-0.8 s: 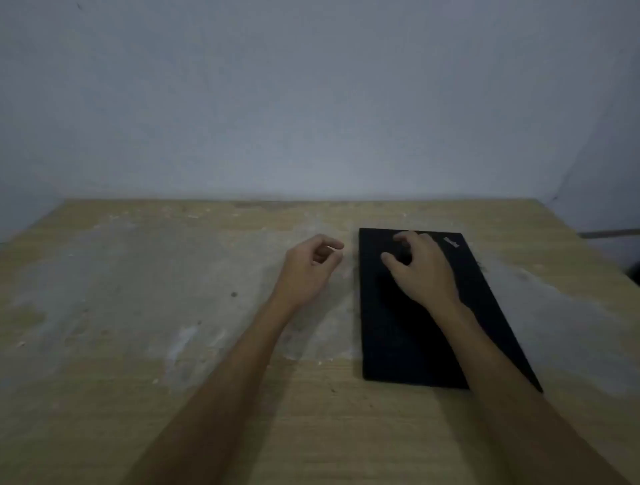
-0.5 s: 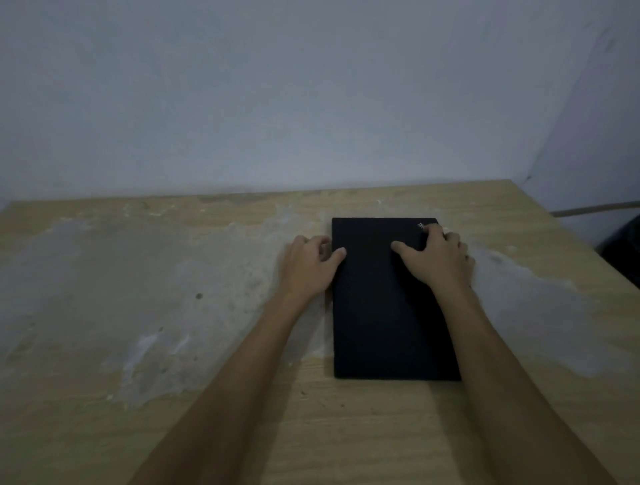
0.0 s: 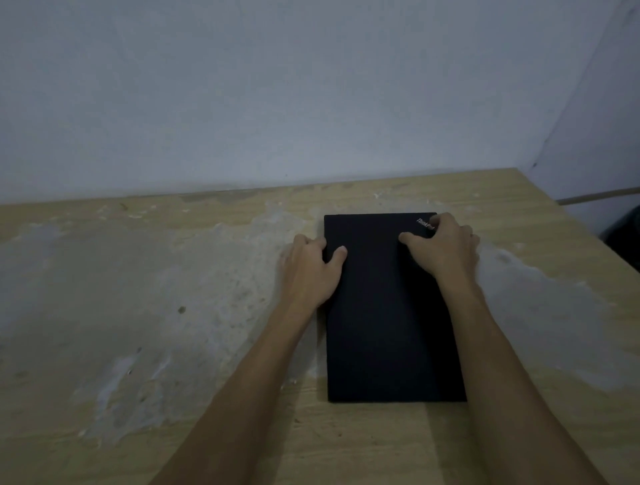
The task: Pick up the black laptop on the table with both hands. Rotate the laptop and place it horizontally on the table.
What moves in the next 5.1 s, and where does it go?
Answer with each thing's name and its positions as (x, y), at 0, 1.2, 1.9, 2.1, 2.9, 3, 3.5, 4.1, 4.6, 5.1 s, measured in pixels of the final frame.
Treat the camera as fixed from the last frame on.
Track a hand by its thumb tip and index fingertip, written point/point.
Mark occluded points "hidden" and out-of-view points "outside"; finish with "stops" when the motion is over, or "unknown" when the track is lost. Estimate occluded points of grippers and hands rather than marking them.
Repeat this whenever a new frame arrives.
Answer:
black laptop: (397, 296) (284, 265) (307, 239) (294, 234) (306, 180) (287, 176) (236, 223) (269, 235) (266, 242) (271, 250)
left hand: (342, 245)/(331, 250) (210, 223)/(225, 219) (243, 197)/(264, 197) (238, 189)/(263, 199) (287, 201)/(292, 189) (263, 198)/(278, 186) (162, 215)/(188, 205) (194, 212)/(202, 215) (197, 223)/(198, 225) (204, 234)/(200, 234)
right hand: (404, 233)/(431, 221) (323, 237)/(342, 245) (348, 220)/(352, 233) (352, 221)/(344, 236) (361, 209)/(348, 208) (346, 200)/(333, 201) (349, 197)/(372, 190) (353, 198)/(356, 204) (349, 211)/(354, 220) (340, 225)/(349, 229)

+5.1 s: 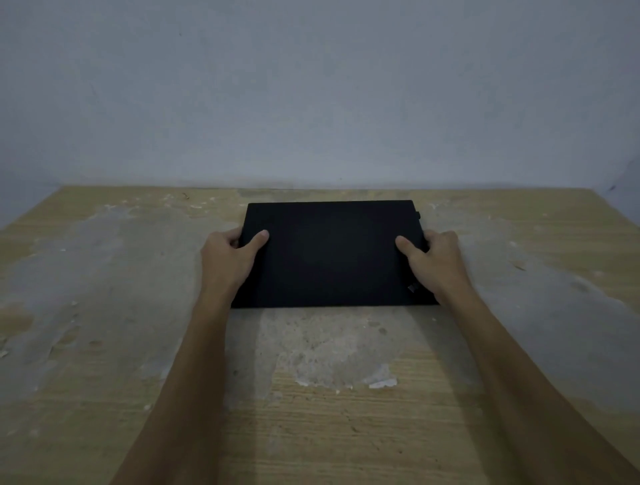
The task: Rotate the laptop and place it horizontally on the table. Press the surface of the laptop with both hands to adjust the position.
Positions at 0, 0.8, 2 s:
black laptop: (332, 251) (334, 254) (336, 228)
left hand: (264, 229)/(258, 229) (318, 298)/(308, 242) (319, 268)/(320, 248)
right hand: (399, 233)/(405, 238) (342, 305)/(346, 243) (351, 264)/(361, 237)

